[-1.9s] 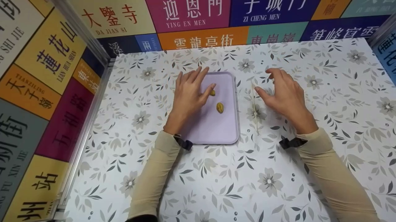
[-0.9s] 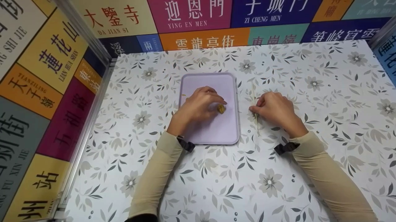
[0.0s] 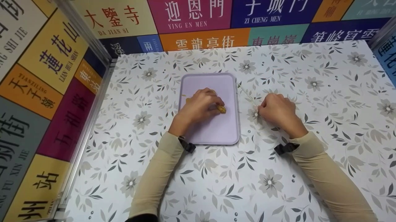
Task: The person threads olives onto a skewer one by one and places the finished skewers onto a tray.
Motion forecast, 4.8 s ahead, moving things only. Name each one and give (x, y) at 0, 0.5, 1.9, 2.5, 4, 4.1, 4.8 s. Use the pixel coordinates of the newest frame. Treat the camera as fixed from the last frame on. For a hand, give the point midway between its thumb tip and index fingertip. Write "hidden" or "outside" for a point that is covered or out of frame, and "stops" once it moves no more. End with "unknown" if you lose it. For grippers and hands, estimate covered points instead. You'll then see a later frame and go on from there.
thin wooden skewer: (251, 100) (250, 92) (232, 95) (232, 95) (234, 96) stops
plump green olive: (222, 109) (217, 99) (206, 82) (207, 82) (212, 89) (213, 90) (215, 92)
left hand: (226, 106) (221, 97) (211, 78) (211, 78) (217, 88) (217, 89) (220, 91)
right hand: (264, 108) (265, 98) (251, 100) (250, 101) (247, 97) stops

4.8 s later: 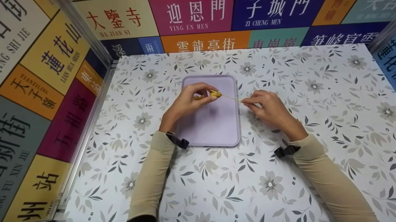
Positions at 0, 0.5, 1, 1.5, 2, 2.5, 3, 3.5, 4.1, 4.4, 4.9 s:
thin wooden skewer: (236, 100) (236, 100) (236, 101) (234, 103) (232, 101) (218, 88) (217, 88) stops
plump green olive: (216, 94) (218, 96) (220, 98) (224, 102) (222, 99) (205, 86) (202, 85) (202, 83) (204, 85) (207, 87) (212, 90)
left hand: (221, 93) (222, 94) (225, 97) (229, 101) (225, 97) (209, 84) (206, 82) (205, 81) (208, 84) (211, 85) (216, 88)

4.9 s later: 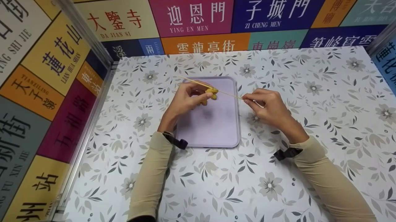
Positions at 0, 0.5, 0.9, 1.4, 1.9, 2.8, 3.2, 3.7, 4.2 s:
thin wooden skewer: (215, 89) (212, 90) (210, 91) (207, 94) (204, 94) (209, 85) (213, 82) stops
plump green olive: (212, 91) (216, 94) (219, 97) (223, 100) (224, 103) (228, 100) (233, 95) stops
left hand: (216, 89) (219, 92) (223, 95) (226, 99) (227, 101) (225, 94) (210, 90) (217, 96) (217, 100)
right hand: (247, 97) (246, 98) (244, 99) (241, 102) (240, 103) (240, 103) stops

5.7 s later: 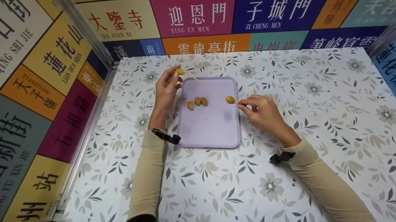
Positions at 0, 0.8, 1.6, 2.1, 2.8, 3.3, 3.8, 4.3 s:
small green olive: (180, 72) (180, 72) (185, 75) (191, 77) (199, 80) (202, 82) (208, 85) (212, 88)
left hand: (183, 68) (182, 67) (188, 71) (195, 72) (203, 76) (206, 79) (212, 82) (216, 86)

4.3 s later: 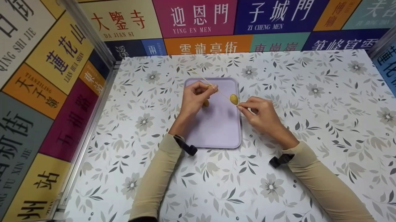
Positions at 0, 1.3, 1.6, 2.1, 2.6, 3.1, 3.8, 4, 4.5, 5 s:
thin wooden skewer: (215, 88) (214, 88) (214, 87) (215, 86) (224, 86) (225, 87) (225, 85) (225, 87) (222, 89) (222, 88)
plump green olive: (234, 99) (233, 101) (233, 100) (235, 97) (245, 99) stops
small green olive: (213, 88) (221, 96) (221, 95) (223, 94) (232, 96) stops
green olive: (206, 103) (206, 103) (206, 103) (206, 103) (206, 103) (206, 101) (204, 74) (200, 72) (192, 70) (193, 72)
left hand: (218, 86) (226, 94) (226, 94) (220, 86) (209, 95) (211, 98) (209, 72) (204, 69) (196, 67) (197, 68)
right hand: (241, 105) (240, 106) (240, 105) (243, 103) (252, 105) (253, 106) stops

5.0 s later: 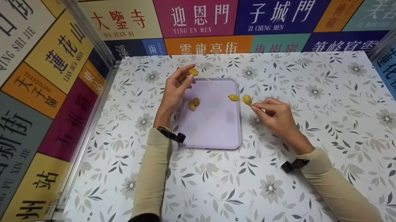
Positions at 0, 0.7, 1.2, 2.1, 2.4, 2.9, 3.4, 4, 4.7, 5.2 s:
plump green olive: (247, 100) (246, 101) (245, 102) (245, 104) (245, 104) (244, 105) (242, 107) (245, 105) (246, 105) (248, 104)
green olive: (194, 72) (194, 73) (193, 73) (195, 74) (195, 73) (197, 74) (200, 74) (205, 77) (213, 80) (218, 84)
left hand: (198, 68) (198, 68) (197, 69) (197, 70) (197, 68) (199, 71) (203, 72) (209, 75) (216, 81) (221, 83)
right hand: (256, 105) (255, 107) (255, 107) (253, 110) (253, 110) (252, 111) (250, 113) (252, 111) stops

